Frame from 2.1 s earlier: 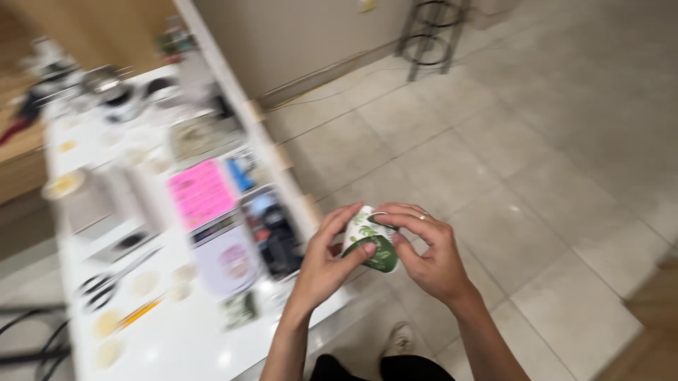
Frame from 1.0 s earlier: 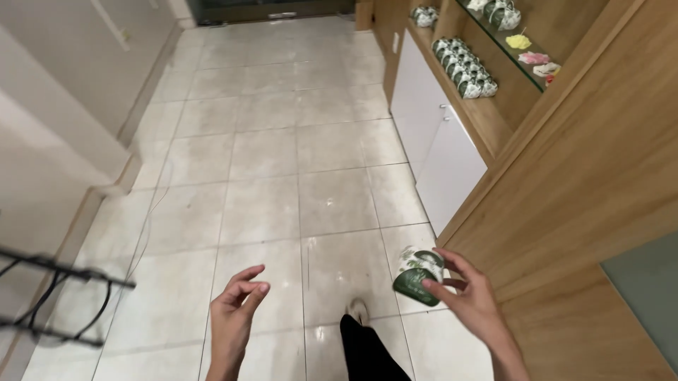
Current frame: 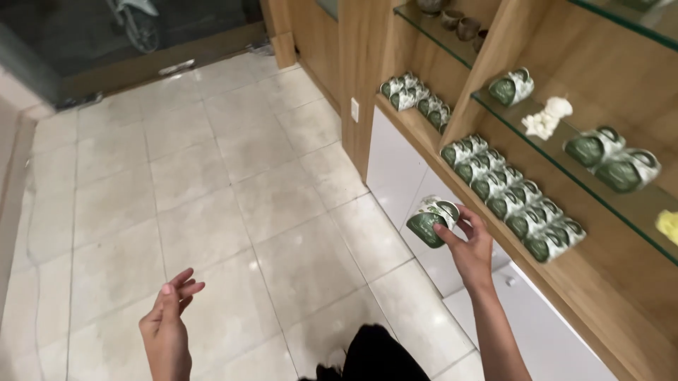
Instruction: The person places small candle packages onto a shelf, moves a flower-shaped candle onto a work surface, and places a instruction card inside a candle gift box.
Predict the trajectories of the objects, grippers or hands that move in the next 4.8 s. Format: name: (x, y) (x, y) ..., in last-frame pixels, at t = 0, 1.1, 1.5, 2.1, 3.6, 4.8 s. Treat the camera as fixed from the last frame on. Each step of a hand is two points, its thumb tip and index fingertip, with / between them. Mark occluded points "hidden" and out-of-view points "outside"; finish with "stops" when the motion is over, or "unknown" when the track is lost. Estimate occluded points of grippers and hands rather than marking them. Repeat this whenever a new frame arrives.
green and white candle package: (432, 220) (417, 113) (414, 101) stops
left hand: (167, 285)/(198, 285) (299, 30)/(302, 33) (347, 35)/(347, 40) (467, 192)/(473, 198) unknown
right hand: (436, 227)/(452, 208) (413, 121)/(431, 118) (416, 120)/(430, 120) (455, 311)/(450, 311) unknown

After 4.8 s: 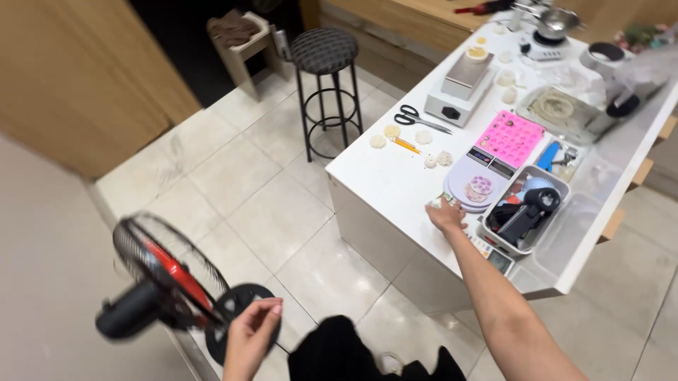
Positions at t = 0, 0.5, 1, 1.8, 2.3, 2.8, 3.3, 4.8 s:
green and white candle package: (442, 203) (446, 224) outside hidden hidden hidden hidden hidden
left hand: (277, 309)/(281, 304) (365, 231)/(368, 220) outside unknown
right hand: (425, 207)/(444, 195) (454, 236)/(458, 224) outside unknown

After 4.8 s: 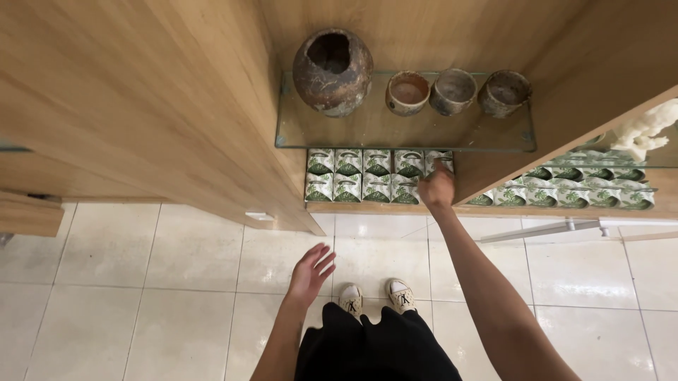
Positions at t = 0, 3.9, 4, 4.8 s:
left hand: (317, 251)/(324, 243) outside outside unknown
right hand: (421, 184)/(435, 156) outside outside outside

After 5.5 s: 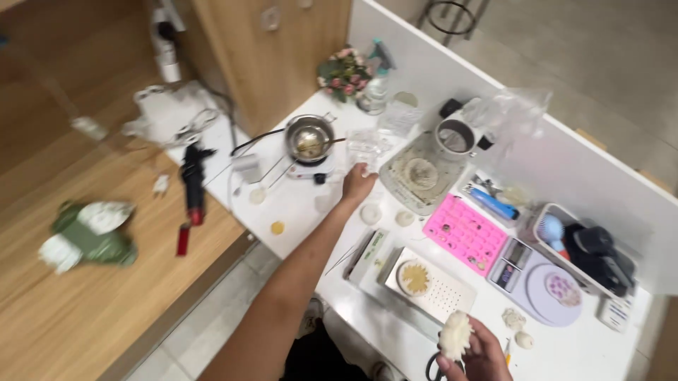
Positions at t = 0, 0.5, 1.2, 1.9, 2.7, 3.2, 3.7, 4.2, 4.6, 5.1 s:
cream flower-shaped candle: (456, 334) (453, 313) (449, 276) (427, 258) (384, 311) (414, 287) (413, 254) (421, 257) (396, 247) (356, 310)
clear printed plastic bag: (363, 149) (363, 144) (380, 273) (381, 321) (411, 344) (446, 302) (441, 268) (449, 260) (418, 259) (360, 321)
left hand: (377, 177)/(367, 167) (371, 155)/(352, 142) (384, 249)/(394, 248) (379, 291)/(387, 281) (399, 305)/(410, 293) (409, 290)/(418, 282) (417, 255)/(415, 244) (420, 240)/(432, 222) (401, 248)/(403, 236) (363, 304)/(358, 289)

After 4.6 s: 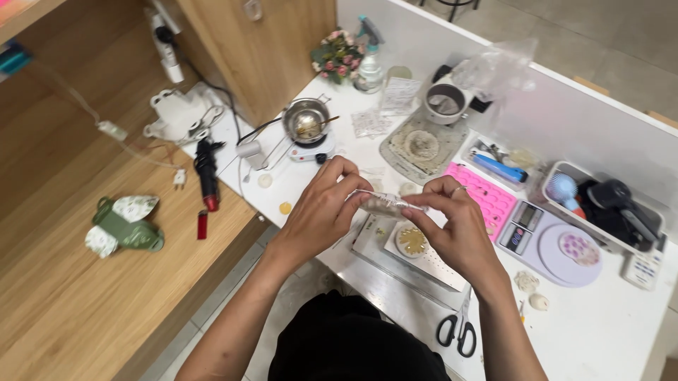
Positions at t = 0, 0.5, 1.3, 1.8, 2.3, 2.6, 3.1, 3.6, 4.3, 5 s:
cream flower-shaped candle: (381, 207) (344, 275) (248, 234) (214, 204) (199, 204) (192, 227) (203, 227) (195, 230) (173, 228) (210, 227)
clear printed plastic bag: (383, 204) (342, 266) (248, 232) (214, 202) (200, 203) (193, 227) (204, 226) (195, 229) (173, 228) (211, 225)
small steel melting pot: (306, 120) (306, 120) (306, 120) (306, 120) (306, 120) (308, 116) (399, 140) (421, 144) (323, 143) (323, 143)
green and white foldable gift box: (124, 224) (124, 224) (124, 224) (124, 224) (124, 224) (124, 224) (124, 224) (124, 224) (124, 224) (110, 218)
left hand: (365, 194)/(367, 185) (340, 250)/(337, 240) (233, 242)/(247, 228) (202, 216)/(201, 190) (200, 210)/(198, 200) (192, 230)/(189, 223) (202, 230)/(200, 223) (190, 233)/(186, 227) (170, 230)/(166, 215) (134, 222)/(86, 219)
right hand: (404, 215)/(407, 200) (351, 258)/(347, 252) (255, 233)/(256, 236) (247, 202)/(239, 207) (287, 159)/(298, 164) (294, 163)/(290, 162) (371, 169)/(367, 167) (407, 169)/(409, 174) (261, 178)/(258, 160) (210, 217)/(215, 215)

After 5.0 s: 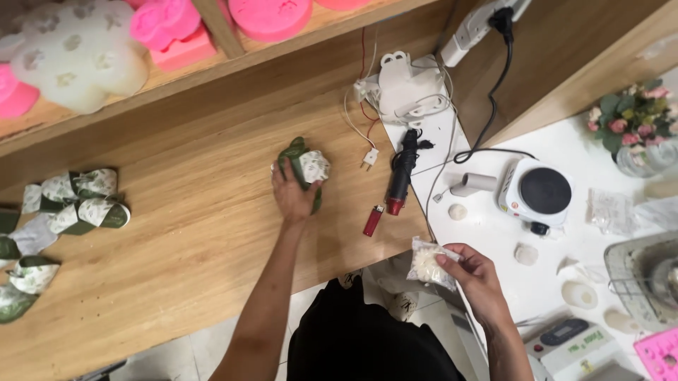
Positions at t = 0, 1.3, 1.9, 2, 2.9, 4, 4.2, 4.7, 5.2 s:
cream flower-shaped candle: (428, 265) (380, 230) (385, 234) (377, 230) hidden hidden hidden hidden hidden
clear printed plastic bag: (430, 264) (380, 227) (387, 232) (378, 229) hidden hidden hidden hidden hidden
green and white foldable gift box: (302, 169) (379, 229) (391, 238) (385, 236) (409, 250) outside outside outside outside
left hand: (319, 184)/(281, 159) (346, 205)/(386, 201) (383, 240)/(376, 207) (392, 237)/(368, 205) (365, 260)/(358, 209) outside outside outside outside
right hand: (438, 257)/(436, 252) (444, 234)/(486, 208) (418, 250)/(434, 220) (421, 265)/(438, 226) (423, 239)/(424, 234) outside outside outside outside

